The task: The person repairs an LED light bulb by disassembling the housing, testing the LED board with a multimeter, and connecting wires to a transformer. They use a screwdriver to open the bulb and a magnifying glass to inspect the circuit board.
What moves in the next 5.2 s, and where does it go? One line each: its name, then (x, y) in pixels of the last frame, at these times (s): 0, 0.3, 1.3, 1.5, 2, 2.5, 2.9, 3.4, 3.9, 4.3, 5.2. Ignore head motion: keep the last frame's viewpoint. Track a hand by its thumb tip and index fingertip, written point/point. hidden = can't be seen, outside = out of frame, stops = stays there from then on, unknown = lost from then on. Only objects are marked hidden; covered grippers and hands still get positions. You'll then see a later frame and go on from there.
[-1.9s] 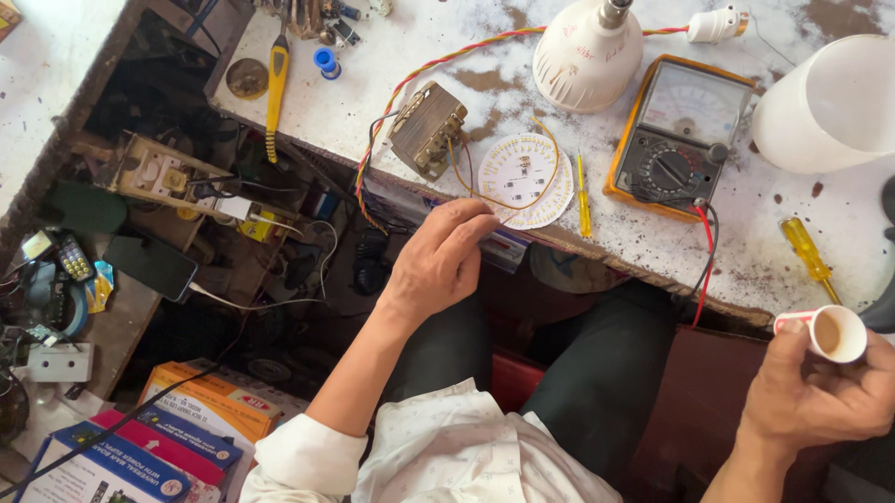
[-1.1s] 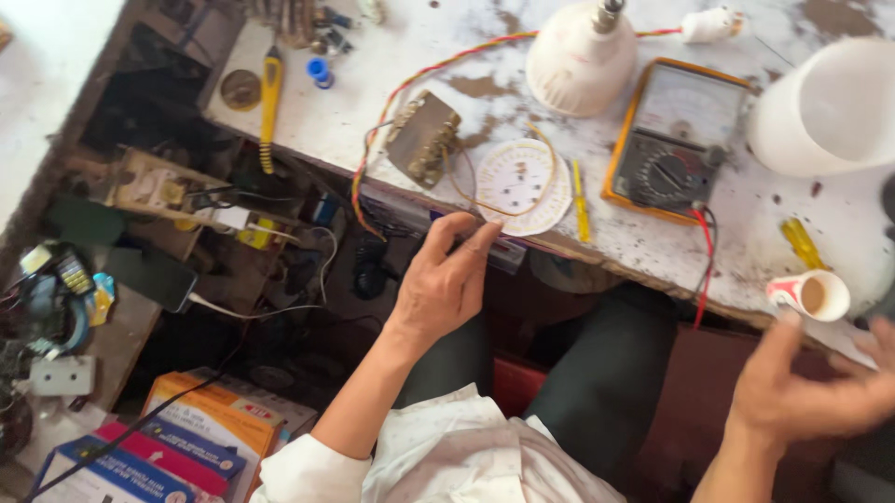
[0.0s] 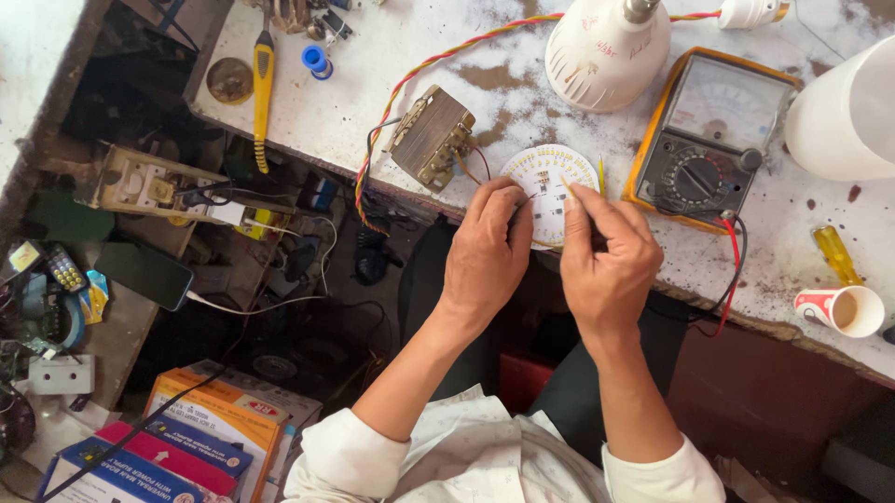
yellow transformer wire: (548, 247) (547, 244) (552, 198) stops

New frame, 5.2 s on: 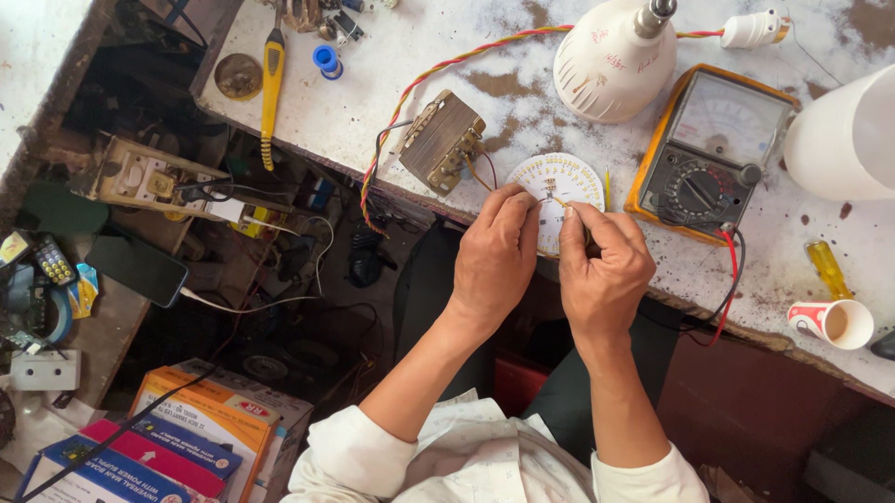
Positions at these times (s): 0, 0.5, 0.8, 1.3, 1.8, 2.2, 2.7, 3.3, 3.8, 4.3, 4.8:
yellow transformer wire: (559, 201) (550, 259) (479, 222) (499, 224) (508, 227) (501, 173) stops
thin brown transformer wire: (492, 170) (499, 173) (489, 198) (492, 217) (499, 212) (491, 174) stops
left hand: (537, 211)/(531, 198) (535, 219)/(530, 206) (537, 280)/(531, 272) (526, 269)/(530, 260) (485, 237)/(476, 218) (531, 212)/(535, 197) stops
right hand: (570, 214)/(575, 201) (577, 234)/(582, 221) (551, 274)/(559, 256) (534, 279)/(541, 258) (561, 262)/(560, 251) (568, 228)/(576, 213) (562, 222)/(566, 207) (561, 219)/(567, 203) (558, 215)/(563, 199) stops

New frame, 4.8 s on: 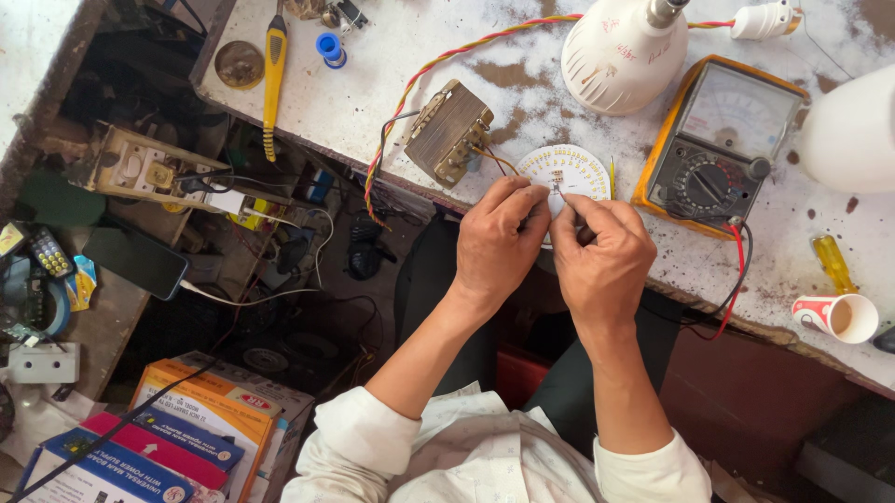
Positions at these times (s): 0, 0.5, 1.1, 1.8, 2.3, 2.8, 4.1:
yellow transformer wire: (505, 163) (504, 163) (502, 162) (502, 162) (509, 197) (507, 234) (507, 236)
thin brown transformer wire: (498, 165) (497, 164) (495, 163) (495, 164) (538, 268) (501, 241) (502, 239)
left hand: (543, 205)/(541, 189) (544, 204)/(541, 189) (543, 204)/(540, 187) (541, 204)/(539, 189) (515, 232)/(507, 225) (534, 308)/(538, 290) (550, 321)/(547, 307)
right hand: (565, 209)/(570, 192) (565, 209)/(569, 192) (563, 207)/(568, 191) (564, 205)/(568, 192) (567, 254)/(576, 234) (537, 302)/(540, 292) (559, 289)/(559, 279)

